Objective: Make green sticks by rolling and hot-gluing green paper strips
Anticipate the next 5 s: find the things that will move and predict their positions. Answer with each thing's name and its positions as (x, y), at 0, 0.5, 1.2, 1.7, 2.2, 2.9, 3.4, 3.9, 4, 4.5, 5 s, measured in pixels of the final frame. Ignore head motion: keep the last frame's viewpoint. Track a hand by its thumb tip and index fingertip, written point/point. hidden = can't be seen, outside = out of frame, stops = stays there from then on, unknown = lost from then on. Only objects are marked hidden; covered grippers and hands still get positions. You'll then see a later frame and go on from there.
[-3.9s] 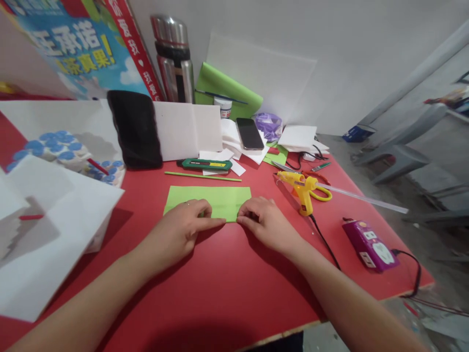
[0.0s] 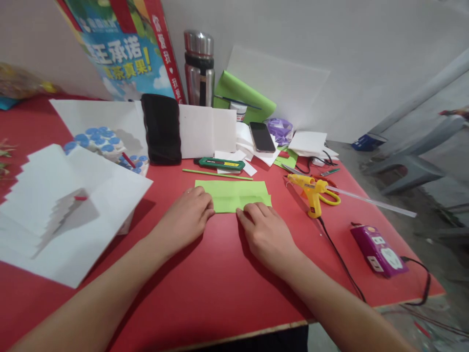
left hand: (213, 207)/(210, 214) (199, 207)/(196, 216) (195, 205)/(191, 215) (206, 216)/(215, 223) (216, 232)/(220, 219) (217, 232)/(223, 219) (212, 236)/(218, 224) (207, 220)/(212, 225) (208, 218)/(212, 225) (210, 213)/(213, 223) (210, 213)/(213, 221)
right hand: (246, 221)/(238, 211) (246, 226)/(223, 211) (245, 224)/(224, 210) (243, 225)/(223, 210) (240, 225)/(224, 211) (240, 225)/(226, 213) (245, 222)/(227, 211) (245, 217)/(242, 214) (247, 216)/(244, 216) (246, 209)/(243, 213) (246, 209)/(246, 214)

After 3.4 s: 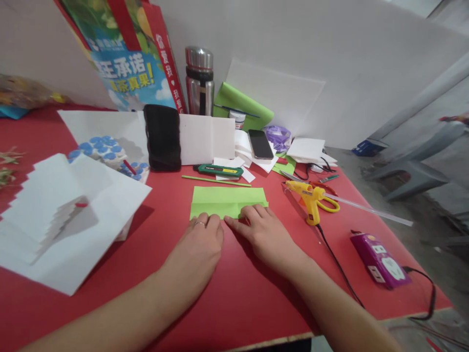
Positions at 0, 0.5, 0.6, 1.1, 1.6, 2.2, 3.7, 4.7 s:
left hand: (210, 243)/(216, 231) (205, 228)/(210, 232) (206, 225)/(210, 232) (208, 221)/(211, 230) (208, 220)/(211, 228) (212, 216)/(213, 223) (211, 213)/(209, 223) (205, 213)/(200, 222)
right hand: (243, 230)/(225, 218) (243, 224)/(241, 221) (245, 223)/(242, 223) (244, 216)/(241, 220) (244, 216)/(244, 221) (235, 217)/(235, 219) (234, 216)/(229, 220) (219, 215)/(229, 220)

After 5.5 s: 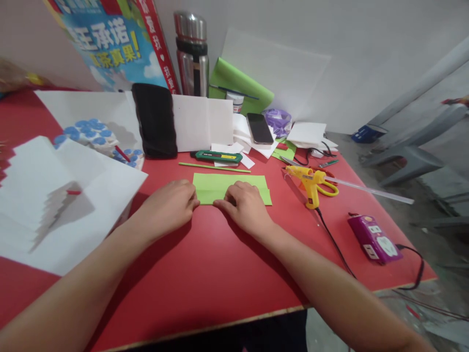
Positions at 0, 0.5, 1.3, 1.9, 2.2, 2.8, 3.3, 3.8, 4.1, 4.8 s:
left hand: (195, 199)/(191, 207) (193, 198)/(187, 207) (199, 213)/(206, 218) (200, 219)/(207, 215) (201, 219)/(206, 212) (207, 218)/(213, 208) (210, 220)/(216, 204) (208, 219)/(216, 204) (210, 221)/(218, 209) (212, 219)/(231, 203)
right hand: (215, 201)/(229, 206) (215, 201)/(229, 205) (217, 199)/(229, 205) (216, 197)/(229, 205) (223, 198)/(231, 203) (226, 197)/(234, 204) (227, 198)/(235, 203) (226, 197)/(235, 203) (228, 198)/(236, 202) (239, 200)/(241, 203)

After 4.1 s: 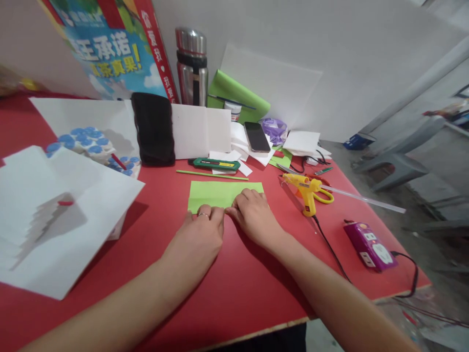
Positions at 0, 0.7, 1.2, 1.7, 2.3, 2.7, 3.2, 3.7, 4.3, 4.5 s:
left hand: (208, 231)/(216, 218) (210, 229)/(230, 212) (211, 228)/(231, 212) (214, 229)/(234, 212) (213, 228)/(235, 211) (214, 228)/(235, 211) (213, 227)/(235, 210) (213, 227)/(235, 210) (214, 226)/(234, 212) (215, 225)/(227, 216)
right hand: (227, 207)/(235, 211) (237, 209)/(239, 212) (242, 209)/(244, 213) (244, 208)/(248, 213) (253, 207)/(256, 211) (258, 206)/(261, 211) (260, 206)/(263, 210) (266, 204)/(266, 207) (272, 219)/(253, 204) (250, 242)/(235, 220)

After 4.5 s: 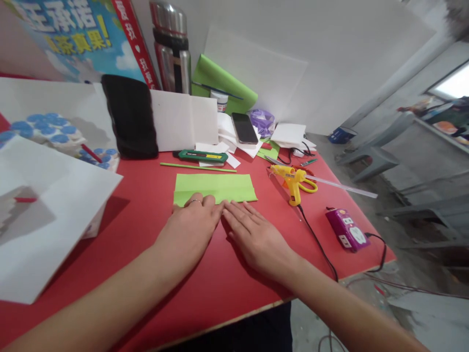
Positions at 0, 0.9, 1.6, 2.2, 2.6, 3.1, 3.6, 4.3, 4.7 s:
left hand: (202, 218)/(215, 209) (198, 217)/(218, 203) (193, 216)/(211, 206) (195, 215)/(210, 206) (194, 214)/(211, 205) (193, 212)/(207, 207) (189, 211)/(199, 212) (191, 210)/(196, 215) (187, 210)/(191, 218)
right hand: (237, 232)/(222, 212) (240, 225)/(235, 206) (254, 201)/(247, 202) (252, 200)/(252, 203) (253, 197)/(254, 202) (251, 202)/(246, 208) (248, 208)/(244, 212) (241, 209)/(237, 211) (242, 206)/(240, 211)

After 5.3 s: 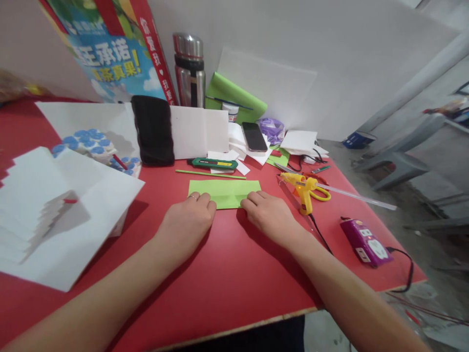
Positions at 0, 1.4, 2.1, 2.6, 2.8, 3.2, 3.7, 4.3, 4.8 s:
right hand: (249, 208)/(247, 211) (246, 206)/(243, 209) (249, 207)/(241, 212) (242, 205)/(239, 211) stops

